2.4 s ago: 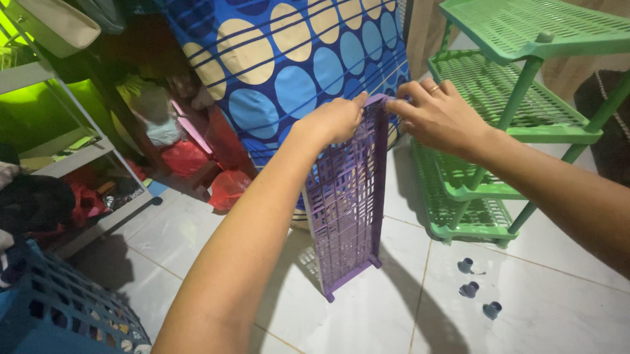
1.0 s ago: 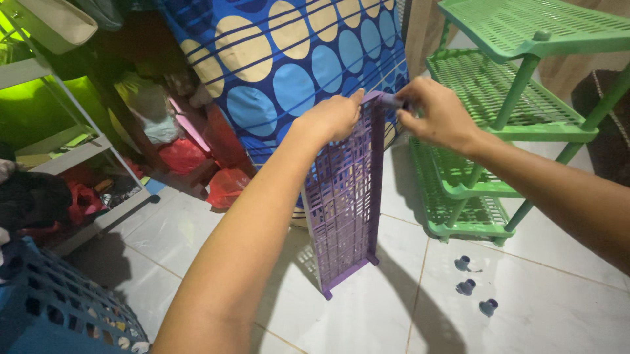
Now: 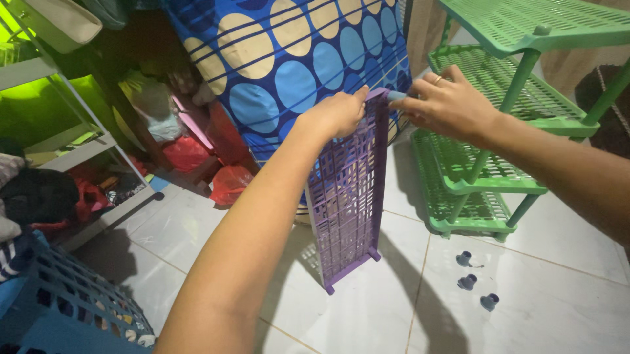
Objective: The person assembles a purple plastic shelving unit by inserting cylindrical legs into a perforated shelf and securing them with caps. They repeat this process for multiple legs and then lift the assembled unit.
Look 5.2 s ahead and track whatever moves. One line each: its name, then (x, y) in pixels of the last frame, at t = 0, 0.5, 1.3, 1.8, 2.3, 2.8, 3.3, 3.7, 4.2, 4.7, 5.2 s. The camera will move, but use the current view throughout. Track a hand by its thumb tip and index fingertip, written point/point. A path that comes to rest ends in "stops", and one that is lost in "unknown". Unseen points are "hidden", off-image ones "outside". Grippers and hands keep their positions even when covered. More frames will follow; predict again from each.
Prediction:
purple perforated plastic shelf: (348, 195) (347, 195) (348, 191) (351, 188) (347, 187) (349, 191) (309, 217) (288, 217) (280, 112) outside outside
small dark blue plastic cap: (397, 96) (399, 98) (490, 176) (522, 288) (513, 306) (511, 305) (508, 303) (508, 303) (508, 303) (508, 303) hidden
left hand: (360, 108)/(363, 86) (357, 110)/(362, 85) (355, 106)/(358, 88) (357, 111)/(360, 93) (345, 122)/(356, 94) (345, 123)/(347, 106) (258, 149)/(274, 140) (214, 169)/(203, 151) (39, 57)/(44, 26) unknown
right hand: (411, 122)/(393, 105) (413, 92)/(407, 93) (485, 193)/(482, 180) (512, 289)/(518, 281) (504, 312)/(512, 302) (473, 257)/(481, 242) (372, 254)/(362, 278) (378, 256)/(359, 274) (444, 130)/(420, 152) outside outside

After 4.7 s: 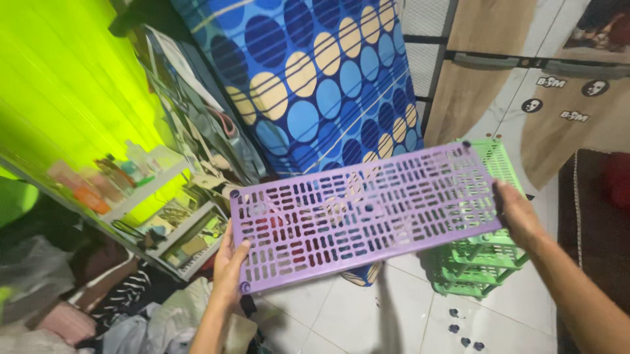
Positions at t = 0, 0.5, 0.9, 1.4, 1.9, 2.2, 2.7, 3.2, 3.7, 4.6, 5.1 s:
purple perforated plastic shelf: (368, 209) (418, 171) (451, 142) (372, 165) (229, 338) outside hidden hidden hidden hidden hidden
left hand: (247, 242)/(238, 219) (301, 201)/(285, 176) (347, 190)/(322, 169) (285, 270)/(246, 251) outside unknown
right hand: (501, 184)/(488, 188) (565, 140)/(547, 136) (590, 94)/(568, 92) (467, 89)/(448, 88) (288, 170)/(268, 173) (183, 283)/(157, 298) outside outside outside outside unknown

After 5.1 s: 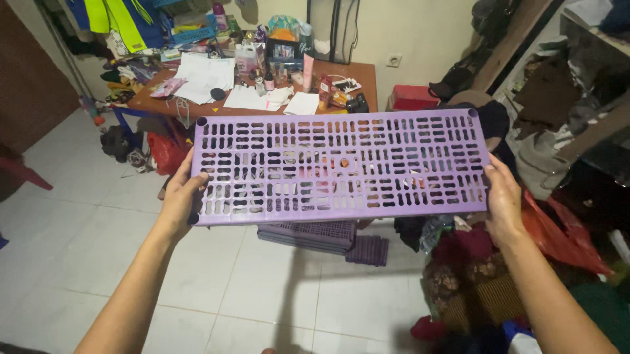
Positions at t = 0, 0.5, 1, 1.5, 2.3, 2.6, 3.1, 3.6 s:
purple perforated plastic shelf: (345, 164) (311, 122) (301, 130) (315, 181) (315, 215) (315, 217) stops
left hand: (206, 178)/(198, 147) (193, 112)/(193, 89) (204, 114)/(208, 96) (245, 172)/(246, 160) (266, 207)/(266, 200) (266, 210)/(267, 203) (267, 210)/(266, 203) (263, 210)/(260, 202)
right hand: (489, 168)/(482, 154) (430, 139)/(428, 127) (398, 147)/(395, 139) (387, 189)/(385, 185) (367, 223)/(366, 220) (365, 226)/(365, 223) stops

